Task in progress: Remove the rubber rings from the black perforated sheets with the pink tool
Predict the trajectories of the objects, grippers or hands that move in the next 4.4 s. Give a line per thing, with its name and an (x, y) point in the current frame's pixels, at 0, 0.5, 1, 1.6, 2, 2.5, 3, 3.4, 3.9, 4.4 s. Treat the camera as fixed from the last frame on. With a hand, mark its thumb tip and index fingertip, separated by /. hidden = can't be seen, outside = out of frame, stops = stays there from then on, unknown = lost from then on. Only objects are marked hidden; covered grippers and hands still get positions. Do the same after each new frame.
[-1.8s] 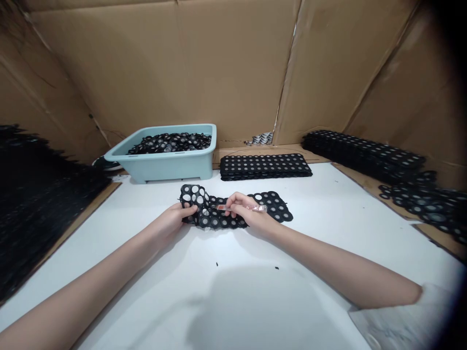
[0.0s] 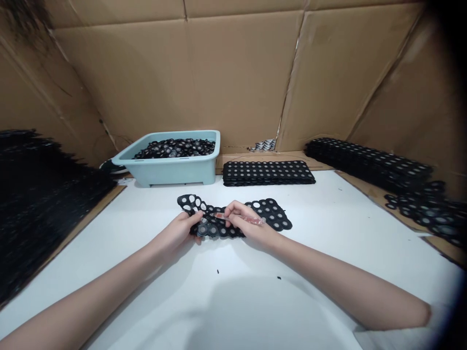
black perforated rubber sheet: (232, 221) (232, 223) (232, 223) (230, 223) (230, 222) (228, 223) (222, 221) (219, 224) (219, 224) (216, 227)
pink pen-shaped tool: (240, 218) (239, 219) (239, 220) (234, 226) (232, 228) (229, 231) (239, 221) (232, 225) (225, 227) (227, 225)
left hand: (208, 212)/(208, 223) (209, 225)/(205, 230) (197, 233)/(197, 235) (197, 220)/(202, 212) (195, 221)/(201, 216) (203, 222)/(201, 224) (194, 218)/(194, 219) (197, 220)/(197, 219) (202, 220)/(201, 225) (200, 219)/(199, 214)
right hand: (230, 216)/(228, 219) (230, 219)/(227, 221) (229, 219)/(226, 222) (227, 227)/(225, 225) (226, 229)/(224, 230) (227, 231)/(227, 228) (232, 219)/(233, 220) (228, 224)/(228, 224) (224, 228)/(222, 228) (223, 220)/(225, 222)

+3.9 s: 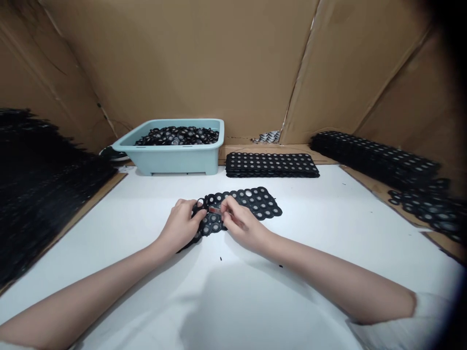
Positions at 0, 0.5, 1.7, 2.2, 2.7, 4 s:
pink pen-shaped tool: (229, 216) (231, 213) (224, 217) (238, 215) (235, 223) (240, 216)
left hand: (206, 209)/(204, 213) (203, 207)/(202, 203) (200, 206)/(202, 210) (197, 201)/(198, 206) (210, 227)/(202, 226) (204, 218)/(198, 212)
right hand: (227, 217)/(225, 217) (227, 208)/(229, 211) (221, 215)/(220, 214) (232, 217)/(232, 218) (232, 225)/(229, 228) (233, 218)/(234, 221)

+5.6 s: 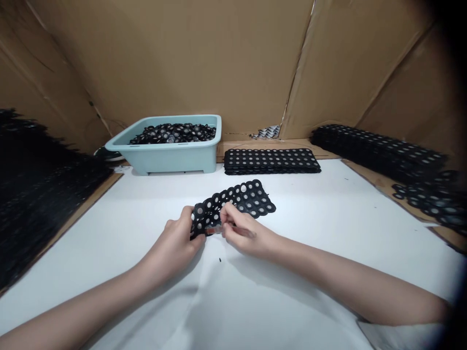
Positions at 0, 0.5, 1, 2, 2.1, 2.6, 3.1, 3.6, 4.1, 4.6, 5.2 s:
black perforated rubber sheet: (217, 210) (211, 213) (204, 219) (213, 227) (215, 223) (211, 221) (213, 220) (207, 214) (207, 214) (207, 215) (208, 210)
pink pen-shaped tool: (228, 228) (236, 220) (234, 191) (221, 220) (222, 215) (235, 208) (224, 220) (227, 215) (230, 211) (230, 214) (229, 209)
left hand: (202, 234)/(199, 223) (200, 212)/(196, 214) (195, 216)/(198, 213) (199, 212)/(199, 215) (200, 211)/(199, 215) (198, 216)/(194, 219) (203, 216)/(199, 220) (197, 218)/(197, 209) (196, 223)/(192, 221) (197, 219)/(192, 220) (196, 217)/(193, 211)
right hand: (228, 230)/(227, 228) (231, 218)/(233, 230) (229, 190)/(231, 207) (217, 214)/(219, 223) (217, 211)/(220, 220) (228, 204)/(234, 218) (215, 213)/(221, 219) (218, 208)/(221, 222) (223, 211)/(225, 227) (220, 210)/(222, 225) (222, 205)/(222, 220)

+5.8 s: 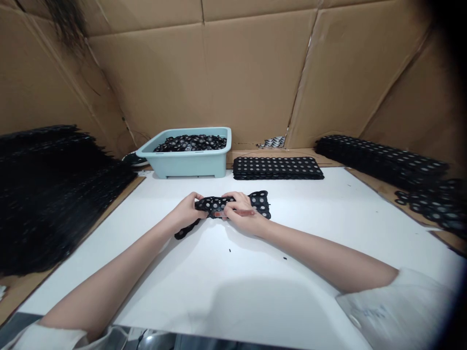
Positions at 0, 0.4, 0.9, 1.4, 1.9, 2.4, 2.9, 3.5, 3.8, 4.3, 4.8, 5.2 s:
black perforated rubber sheet: (218, 207) (218, 207) (218, 209) (210, 219) (214, 218) stops
pink pen-shaped tool: (235, 213) (234, 213) (237, 210) (241, 200) (242, 202) (232, 215) (241, 206) (234, 217) (234, 212) (239, 209) stops
left hand: (208, 214)/(204, 203) (208, 214)/(203, 204) (209, 218)/(209, 208) (199, 215)/(195, 216) (208, 203)/(213, 206) (213, 206)/(213, 210) (213, 214)/(210, 209) (215, 215)/(208, 218) (213, 215)/(210, 212) (213, 214)/(209, 209) (211, 227)/(202, 223) (211, 222)/(208, 219)
right hand: (228, 208)/(225, 220) (227, 207)/(224, 219) (228, 206)/(228, 219) (232, 195)/(230, 208) (234, 196)/(225, 203) (223, 210)/(226, 217) (232, 201)/(236, 214) (225, 213)/(231, 221) (226, 208)/(231, 217) (230, 205)/(238, 217) (232, 208)/(241, 219) (232, 206)/(240, 221)

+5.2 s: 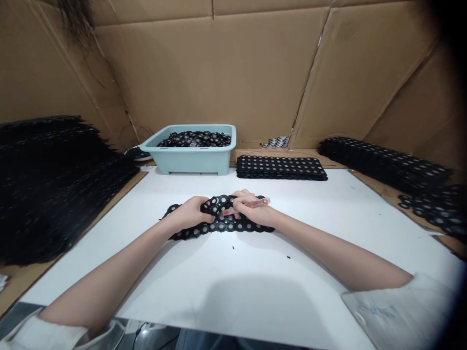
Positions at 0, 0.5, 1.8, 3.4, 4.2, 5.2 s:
pink pen-shaped tool: (244, 206) (246, 207) (241, 214) (238, 216) (243, 212) (245, 210)
left hand: (214, 219)/(211, 215) (215, 218)/(213, 203) (218, 212)/(212, 202) (219, 215)/(212, 206) (213, 208)/(209, 211) (211, 223)/(213, 212)
right hand: (236, 203)/(244, 218) (236, 203)/(244, 217) (227, 207)/(234, 215) (227, 211)/(234, 222) (232, 210)/(239, 217) (232, 211)/(238, 219)

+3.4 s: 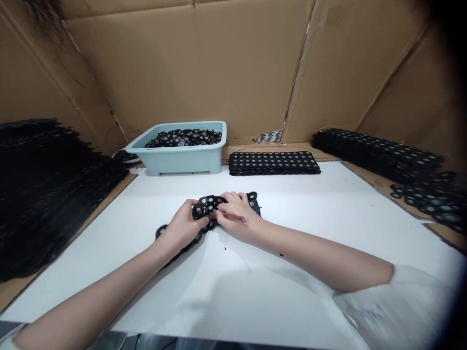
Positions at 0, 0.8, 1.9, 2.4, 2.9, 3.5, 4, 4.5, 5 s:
pink pen-shaped tool: (229, 216) (235, 211) (236, 209) (232, 222) (237, 208) stops
left hand: (209, 216)/(203, 206) (203, 209)/(200, 212) (202, 225)/(203, 213) (205, 222)/(200, 212) (205, 226)/(206, 215) (205, 225)/(207, 210) (204, 225)/(206, 214) stops
right hand: (218, 211)/(225, 222) (223, 210)/(231, 217) (223, 211)/(230, 219) (218, 218)/(224, 224) (223, 209)/(230, 218) stops

